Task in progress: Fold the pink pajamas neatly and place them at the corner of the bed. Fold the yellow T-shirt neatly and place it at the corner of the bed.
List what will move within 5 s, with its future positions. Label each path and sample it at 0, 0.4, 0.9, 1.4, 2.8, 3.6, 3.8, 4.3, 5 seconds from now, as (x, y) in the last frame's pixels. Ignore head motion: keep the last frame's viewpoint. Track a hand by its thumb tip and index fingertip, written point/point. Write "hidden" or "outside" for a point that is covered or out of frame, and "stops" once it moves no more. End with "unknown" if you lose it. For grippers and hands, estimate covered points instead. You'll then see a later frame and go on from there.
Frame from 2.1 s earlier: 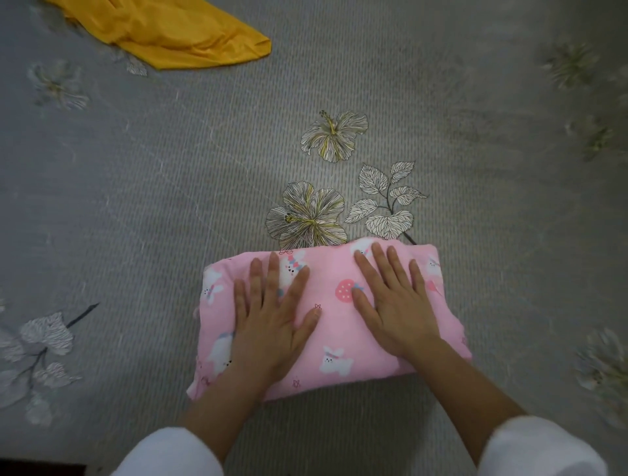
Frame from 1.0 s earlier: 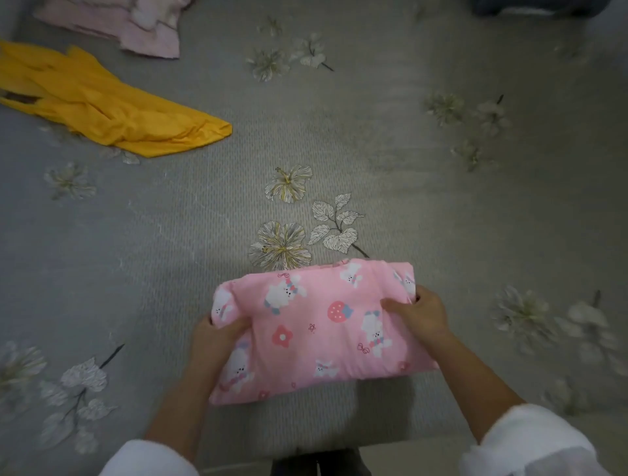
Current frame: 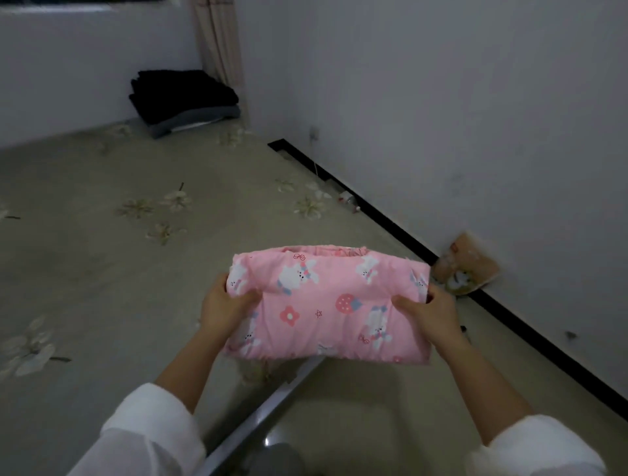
pink bunny-print pajamas: (329, 306) (404, 227) (432, 150) (414, 118) (227, 53) (178, 74) stops
left hand: (259, 293)/(247, 281) (353, 211)/(349, 205) (395, 140)/(383, 140) (384, 119)/(373, 124) (200, 56)/(194, 53) (146, 63)/(134, 61) (166, 51)/(154, 53) (171, 76)/(158, 77) (201, 70)/(188, 70)
right hand: (394, 300)/(402, 289) (455, 228)/(467, 221) (471, 148)/(479, 149) (439, 110)/(446, 107) (240, 47)/(240, 45) (200, 69)/(207, 76) (192, 53)/(189, 49) (191, 80)/(183, 74) (217, 69)/(208, 65)

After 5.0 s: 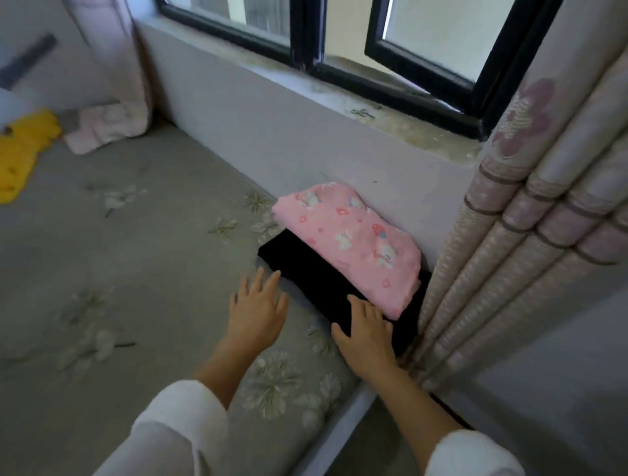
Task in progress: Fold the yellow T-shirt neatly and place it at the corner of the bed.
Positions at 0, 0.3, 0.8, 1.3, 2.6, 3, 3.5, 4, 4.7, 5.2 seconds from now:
yellow T-shirt: (22, 150) (22, 150) (22, 150) (22, 150) (22, 150) (22, 150) (22, 150) (22, 150) (6, 169) outside
left hand: (284, 291)/(276, 268) outside/(81, 468) unknown
right hand: (333, 319)/(350, 292) outside/(225, 439) unknown

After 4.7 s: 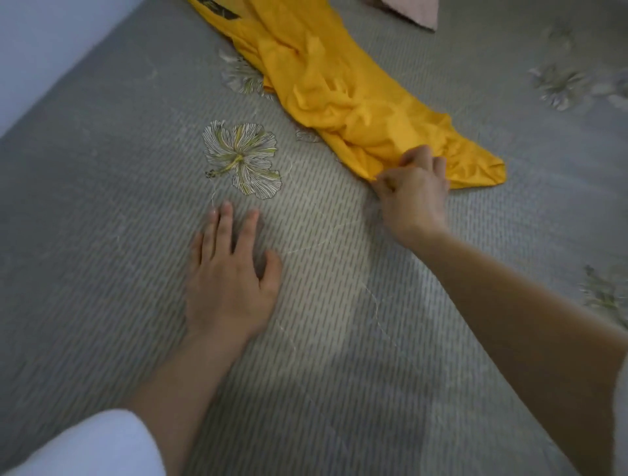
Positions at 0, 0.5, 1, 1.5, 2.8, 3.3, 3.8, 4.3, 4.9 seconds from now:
yellow T-shirt: (343, 98) (395, 295) outside outside outside outside outside hidden hidden
left hand: (271, 249)/(249, 204) (322, 400)/(338, 327) outside outside outside outside unknown
right hand: (377, 181)/(376, 182) outside/(441, 415) outside outside outside outside unknown

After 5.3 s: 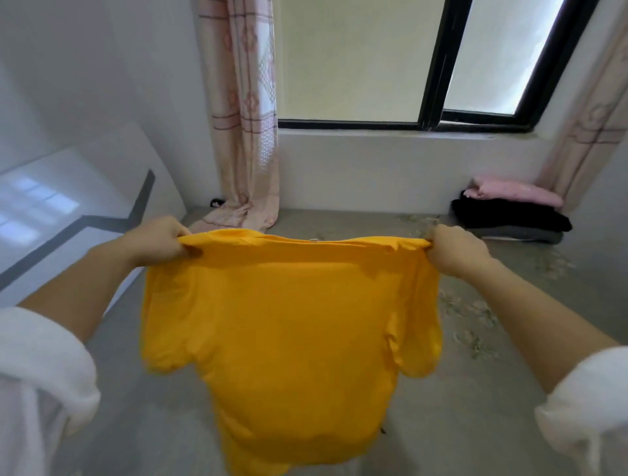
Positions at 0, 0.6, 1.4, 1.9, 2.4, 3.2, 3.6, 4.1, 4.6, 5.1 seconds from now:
yellow T-shirt: (296, 339) (315, 243) (308, 423) (312, 437) (319, 441) (311, 436) (318, 429) (301, 431) (309, 434) (311, 433)
left hand: (201, 249)/(189, 259) (192, 212)/(204, 199) outside outside outside outside outside (190, 460)/(191, 468) outside outside
right hand: (438, 249)/(438, 255) (439, 212)/(427, 218) outside outside outside outside outside outside outside outside

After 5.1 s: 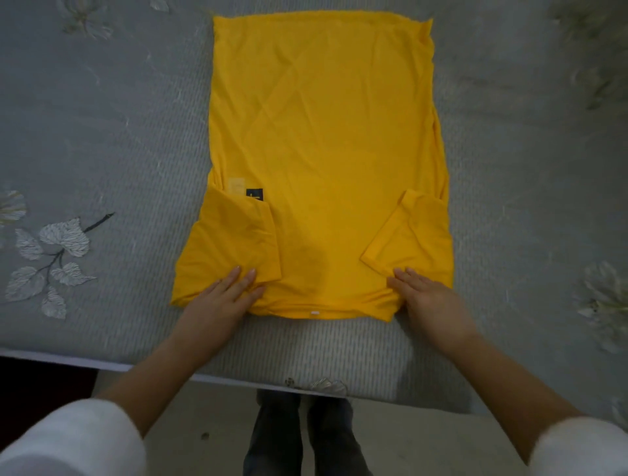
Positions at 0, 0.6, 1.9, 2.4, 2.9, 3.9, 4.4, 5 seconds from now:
yellow T-shirt: (322, 172) (340, 244) (317, 183) (314, 194) (311, 230) (242, 216) (250, 212) (260, 220)
left hand: (236, 314)/(253, 296) (254, 359)/(248, 350) (270, 191)/(255, 164) (260, 264)/(282, 232) (389, 373)/(380, 304) (196, 267)/(201, 254) (196, 277)/(178, 272) (184, 235)/(177, 235)
right hand: (407, 317)/(394, 287) (454, 335)/(473, 325) (394, 156)/(411, 132) (426, 248)/(431, 247) (447, 212)/(461, 221) (229, 116)/(233, 119) (265, 146)/(277, 112) (314, 175)/(313, 174)

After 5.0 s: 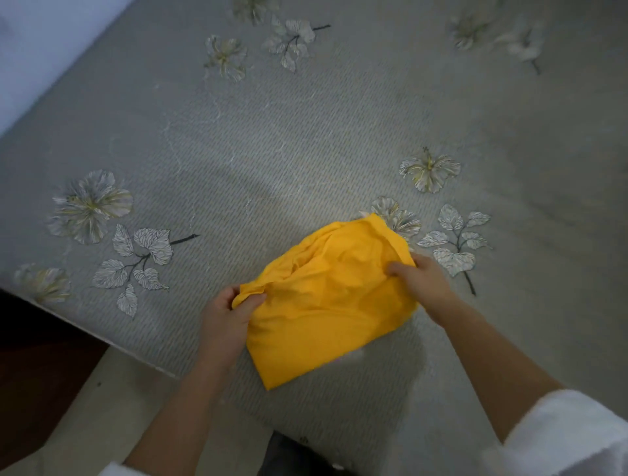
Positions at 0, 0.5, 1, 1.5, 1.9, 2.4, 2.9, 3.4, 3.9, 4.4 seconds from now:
yellow T-shirt: (329, 294) outside hidden hidden hidden hidden outside outside outside outside
left hand: (266, 291)/(260, 289) (524, 401)/(529, 401) unknown
right hand: (385, 266)/(384, 265) outside unknown

